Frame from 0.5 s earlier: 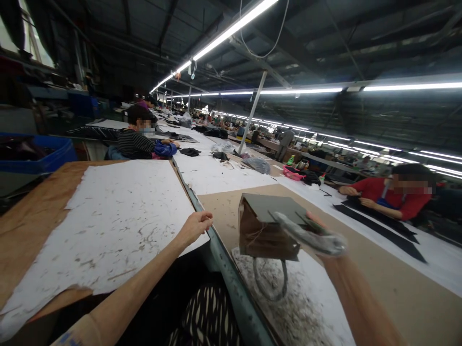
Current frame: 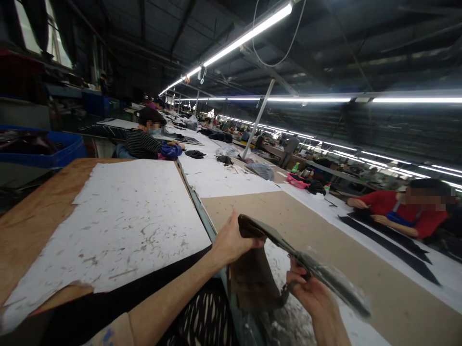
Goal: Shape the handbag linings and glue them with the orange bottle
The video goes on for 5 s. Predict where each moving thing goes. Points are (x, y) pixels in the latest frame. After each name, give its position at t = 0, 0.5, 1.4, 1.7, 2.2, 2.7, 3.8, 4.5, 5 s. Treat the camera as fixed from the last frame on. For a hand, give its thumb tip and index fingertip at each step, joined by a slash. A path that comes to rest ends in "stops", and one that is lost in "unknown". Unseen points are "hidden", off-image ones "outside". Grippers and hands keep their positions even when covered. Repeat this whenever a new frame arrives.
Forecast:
olive handbag with brown lining: (266, 264) (263, 253) (265, 255) (271, 261) (274, 259) (274, 258) (271, 261) (265, 258) (265, 255)
left hand: (258, 243)/(234, 207) (238, 222)/(243, 224) (255, 230)/(259, 217) (243, 227)/(257, 232) (257, 236)/(264, 234) (263, 233)/(265, 230) (263, 231)/(264, 232) (262, 231)/(260, 234) (262, 233)/(254, 226)

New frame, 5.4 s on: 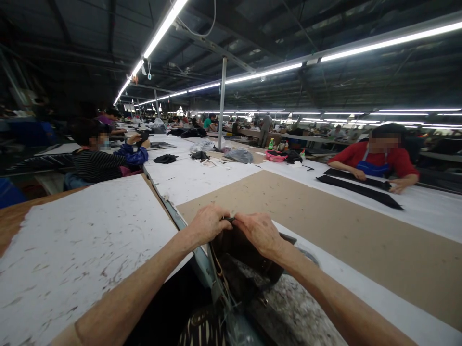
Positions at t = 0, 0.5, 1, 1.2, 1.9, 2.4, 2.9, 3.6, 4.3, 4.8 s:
olive handbag with brown lining: (242, 258) (247, 255) (246, 256) (252, 257) (261, 268) (252, 272) (257, 274) (248, 272) (243, 275) (241, 275)
left hand: (230, 226)/(227, 227) (232, 222)/(226, 227) (231, 223)/(226, 227) (232, 223)/(229, 227) (232, 226)/(230, 214) (219, 257)/(213, 221) (225, 245)/(230, 236) (221, 245)/(227, 230) (219, 236)/(233, 230) (228, 239)/(235, 235)
right hand: (236, 222)/(240, 226) (271, 227)/(278, 236) (279, 231)/(285, 240) (275, 234)/(281, 243) (249, 220)/(245, 220) (284, 243)/(278, 243) (285, 245)/(283, 247) (270, 243)/(255, 227) (247, 240)/(245, 244) (248, 237)/(245, 242)

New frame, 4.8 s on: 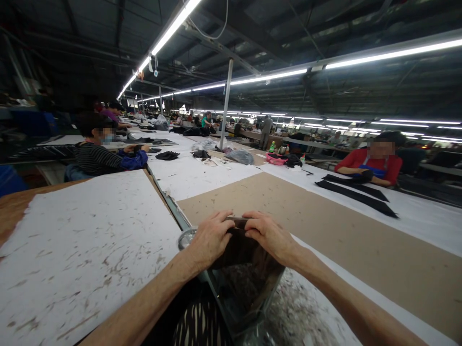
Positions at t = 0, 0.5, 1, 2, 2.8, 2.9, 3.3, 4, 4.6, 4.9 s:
olive handbag with brown lining: (240, 267) (238, 267) (234, 264) (240, 263) (250, 268) (249, 269) (250, 268) (248, 270) (234, 269) (235, 269)
left hand: (228, 234)/(235, 230) (229, 231)/(237, 228) (227, 222)/(229, 220) (230, 223)/(229, 225) (240, 226)/(237, 230) (239, 227)/(236, 230) (243, 225)/(251, 227) (255, 222)/(253, 226) (237, 221)/(237, 223) (244, 220)/(244, 222)
right hand: (248, 233)/(245, 237) (249, 226)/(249, 231) (249, 223)/(251, 229) (251, 223)/(254, 231) (272, 242)/(270, 237) (272, 242)/(269, 243) (270, 236)/(266, 237) (269, 237)/(266, 228) (254, 225)/(256, 229) (251, 220)/(258, 229)

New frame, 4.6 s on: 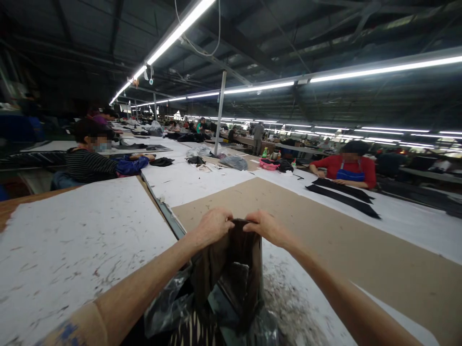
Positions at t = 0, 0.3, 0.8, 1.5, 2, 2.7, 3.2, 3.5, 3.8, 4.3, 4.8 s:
olive handbag with brown lining: (228, 271) (228, 272) (245, 268) (246, 272) (246, 265) (240, 263) (240, 265) (238, 268) (236, 270) (219, 270) (173, 307)
left hand: (231, 225)/(230, 227) (237, 223)/(237, 226) (232, 224)/(232, 224) (230, 224)/(228, 228) (227, 223)/(225, 227) (220, 222)/(219, 225) (220, 221)/(219, 226) (221, 223)/(216, 228) (210, 243)/(201, 256) (184, 264)/(189, 270) (135, 325)/(143, 311)
right hand: (246, 228)/(249, 231) (243, 223)/(250, 232) (253, 238)/(261, 245) (262, 239)/(265, 251) (250, 226)/(254, 233) (235, 218)/(240, 223) (227, 217)/(234, 224) (225, 218)/(232, 224) (224, 218)/(230, 223) (222, 225)/(225, 213) (235, 309)/(232, 291)

